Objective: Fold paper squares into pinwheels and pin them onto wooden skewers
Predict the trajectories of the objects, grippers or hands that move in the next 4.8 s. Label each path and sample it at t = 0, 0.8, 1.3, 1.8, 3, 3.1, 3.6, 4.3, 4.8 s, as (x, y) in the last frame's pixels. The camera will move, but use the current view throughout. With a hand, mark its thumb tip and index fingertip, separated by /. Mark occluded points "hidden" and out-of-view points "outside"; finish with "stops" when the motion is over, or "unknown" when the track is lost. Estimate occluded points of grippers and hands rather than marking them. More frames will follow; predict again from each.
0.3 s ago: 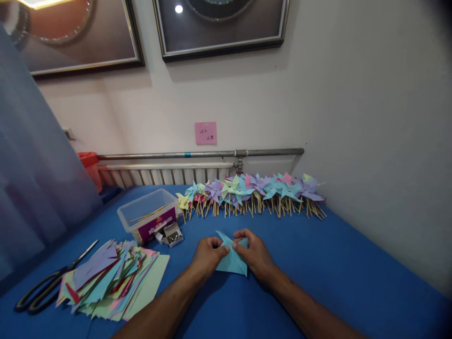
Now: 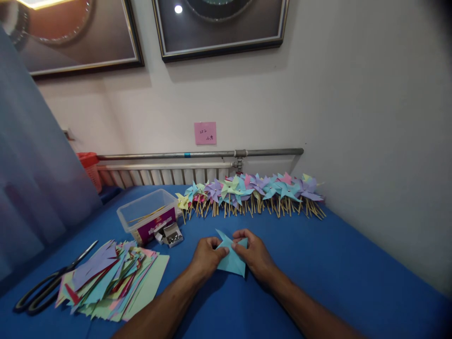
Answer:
right hand: (233, 243)/(233, 237) (229, 246)/(232, 237) (230, 245)/(233, 236) (229, 247)/(231, 237) (229, 240)/(232, 247) stops

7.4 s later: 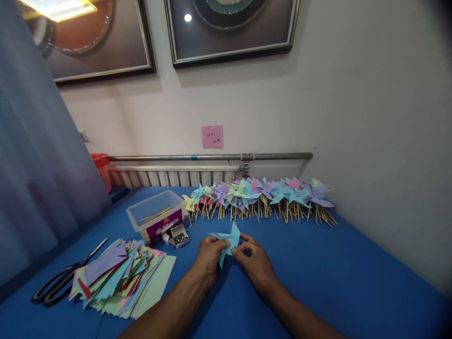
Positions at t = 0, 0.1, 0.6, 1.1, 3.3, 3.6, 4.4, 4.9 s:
light blue paper pinwheel: (230, 242) (230, 242) (231, 244) (235, 248) stops
left hand: (231, 242)/(223, 242) (232, 242)/(224, 243) (233, 242)/(225, 243) (237, 247)/(230, 248) (180, 239)/(177, 241) (180, 237)/(178, 240) (180, 231)/(178, 235) (213, 248)/(210, 254)
right hand: (233, 248)/(238, 257) (233, 248)/(238, 256) (234, 242)/(238, 243) stops

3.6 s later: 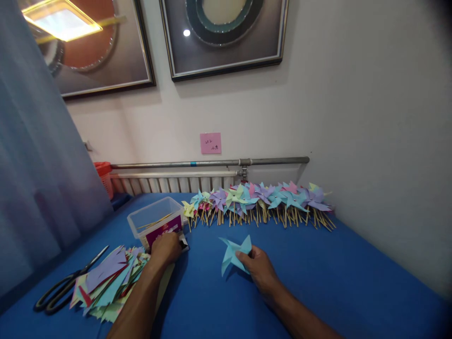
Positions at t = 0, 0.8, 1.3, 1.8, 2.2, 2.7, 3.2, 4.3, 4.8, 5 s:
left hand: (178, 244)/(177, 247) (179, 237)/(177, 241) (211, 255)/(209, 261) (204, 262)/(209, 264) (207, 262)/(212, 265) (206, 263)/(211, 265) (208, 259)/(209, 264) (205, 262)/(210, 264) (208, 256)/(209, 260) (208, 253)/(209, 259)

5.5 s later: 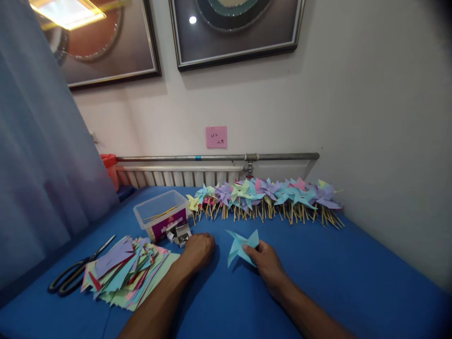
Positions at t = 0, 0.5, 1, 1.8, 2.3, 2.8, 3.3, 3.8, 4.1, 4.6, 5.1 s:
small metal thumbtack: hidden (226, 243) (237, 249) stops
left hand: (210, 245)/(210, 248) (223, 241)/(226, 243) (234, 247)/(237, 249) (232, 247)/(236, 250) (231, 247)/(234, 249) (232, 247)/(233, 250) (233, 247)/(233, 250) (232, 246)/(233, 250) stops

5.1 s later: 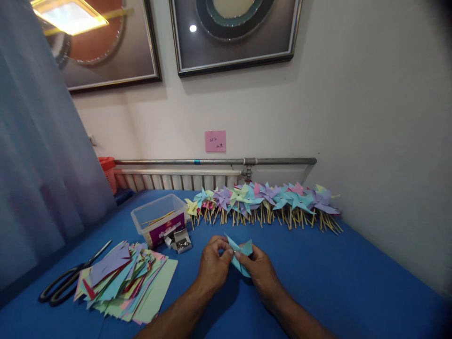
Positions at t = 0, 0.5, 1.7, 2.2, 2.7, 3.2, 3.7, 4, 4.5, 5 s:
light blue paper pinwheel: (239, 253) (237, 253) (237, 251) (236, 253) (236, 252) (242, 244) (237, 243) stops
small metal thumbtack: (233, 252) (232, 254) (237, 251) (236, 253) (236, 252) (242, 245) (237, 244) stops
wooden skewer: hidden hidden hidden hidden hidden (203, 246) (207, 241) (214, 240) (218, 241) (221, 245)
left hand: (230, 248)/(231, 253) (238, 252)/(230, 255) (211, 228)/(209, 230) (170, 195)/(167, 194) (169, 190)/(167, 193) (206, 227)/(210, 233) (213, 233)/(214, 237) (220, 236)/(221, 240) (223, 244)/(219, 245) (224, 245)/(221, 248)
right hand: (234, 250)/(236, 251) (233, 251)/(234, 250) (237, 249)/(235, 248) (236, 251)/(234, 251) (237, 251)/(235, 247) (242, 243)/(243, 243) (238, 242)/(238, 242) stops

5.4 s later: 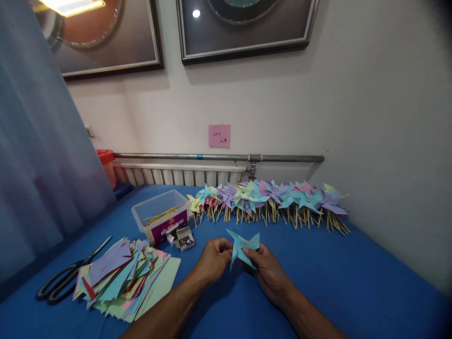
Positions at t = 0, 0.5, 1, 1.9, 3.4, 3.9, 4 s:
light blue paper pinwheel: (242, 248) (241, 248) (242, 248) (242, 248) (249, 240) (246, 236) (241, 231)
small metal thumbtack: (242, 249) (241, 248) (241, 248) (241, 249) (249, 241) (247, 236) (242, 231)
right hand: (241, 246)/(242, 246) (241, 245)/(242, 244) (240, 247)/(240, 245) (240, 246)/(240, 245) (249, 238)/(251, 236) stops

